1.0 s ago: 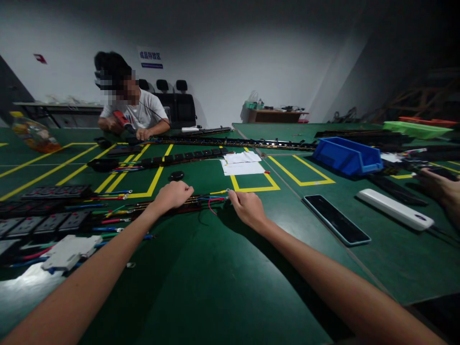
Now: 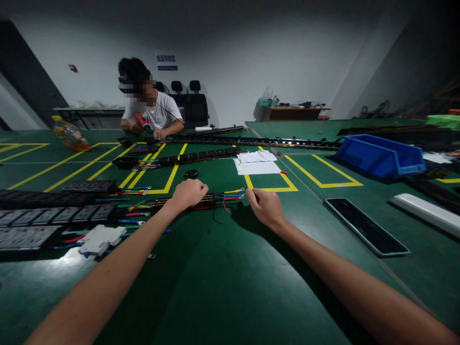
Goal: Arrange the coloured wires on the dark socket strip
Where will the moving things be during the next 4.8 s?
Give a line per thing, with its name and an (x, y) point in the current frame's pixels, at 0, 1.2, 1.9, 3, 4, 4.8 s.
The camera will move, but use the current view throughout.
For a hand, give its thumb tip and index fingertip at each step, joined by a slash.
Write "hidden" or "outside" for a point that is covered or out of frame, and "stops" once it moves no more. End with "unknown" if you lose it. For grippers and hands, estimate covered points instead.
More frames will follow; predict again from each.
right hand: (248, 190)/(252, 205) (249, 191)/(245, 198) (245, 192)/(251, 207) (248, 192)/(244, 192) (245, 191)/(250, 207) (246, 191)/(242, 189)

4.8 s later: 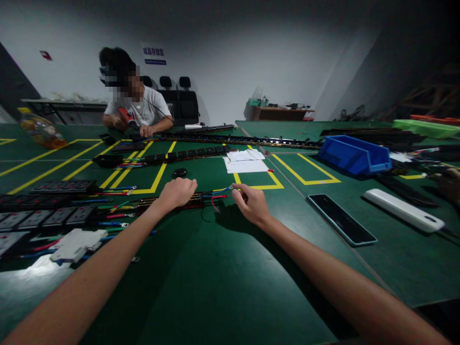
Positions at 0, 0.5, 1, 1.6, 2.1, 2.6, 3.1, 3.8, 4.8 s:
right hand: (234, 190)/(230, 188) (232, 190)/(237, 203) (235, 188)/(235, 199) (231, 192)/(238, 206) (233, 190)/(234, 199) (233, 190)/(235, 198) (236, 189)/(231, 193) (236, 194)/(231, 186) (237, 195)/(230, 189)

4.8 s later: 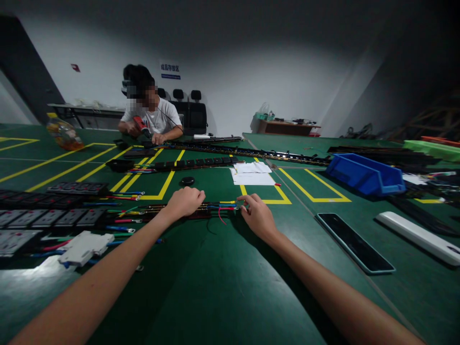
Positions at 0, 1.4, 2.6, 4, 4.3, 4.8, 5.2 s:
right hand: (243, 207)/(237, 201) (240, 195)/(240, 206) (235, 199)/(234, 207) (236, 202)/(237, 207) (236, 200)/(237, 209) (237, 205)/(235, 201) (236, 205)/(235, 202)

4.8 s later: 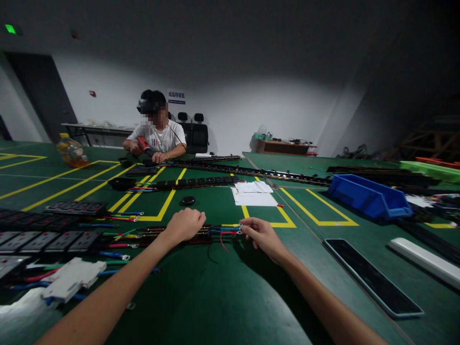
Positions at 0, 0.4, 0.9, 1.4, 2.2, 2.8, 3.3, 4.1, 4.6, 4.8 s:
right hand: (240, 229)/(238, 224) (240, 229)/(238, 224) (241, 229)/(239, 225) (241, 229)/(239, 225) (241, 228)/(239, 225) (242, 225)/(242, 222) (245, 223)/(240, 222) (245, 223)/(244, 238) (244, 221)/(242, 234) (248, 219)/(243, 228)

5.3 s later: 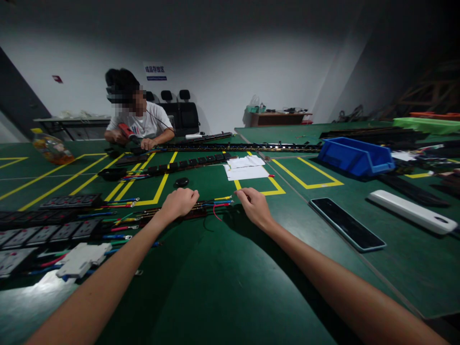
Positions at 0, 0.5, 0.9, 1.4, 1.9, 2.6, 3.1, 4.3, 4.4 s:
right hand: (238, 191)/(234, 198) (238, 192)/(232, 198) (240, 191)/(235, 198) (238, 193)/(231, 195) (239, 193)/(232, 196) (242, 195)/(237, 201) (238, 201)/(232, 201) (241, 198)/(233, 195) (242, 199)/(233, 195)

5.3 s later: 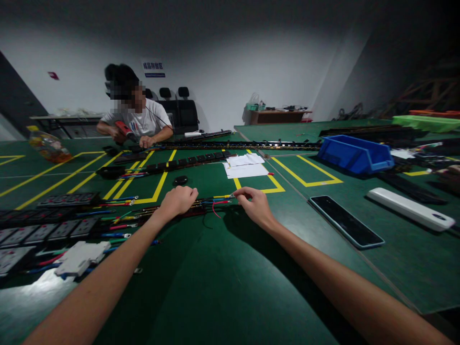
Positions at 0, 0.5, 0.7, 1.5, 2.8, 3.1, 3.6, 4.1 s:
right hand: (240, 195)/(232, 196) (238, 198)/(231, 195) (238, 197)/(231, 197) (240, 197)/(231, 200) (236, 203)/(234, 203) (230, 204)/(235, 202) stops

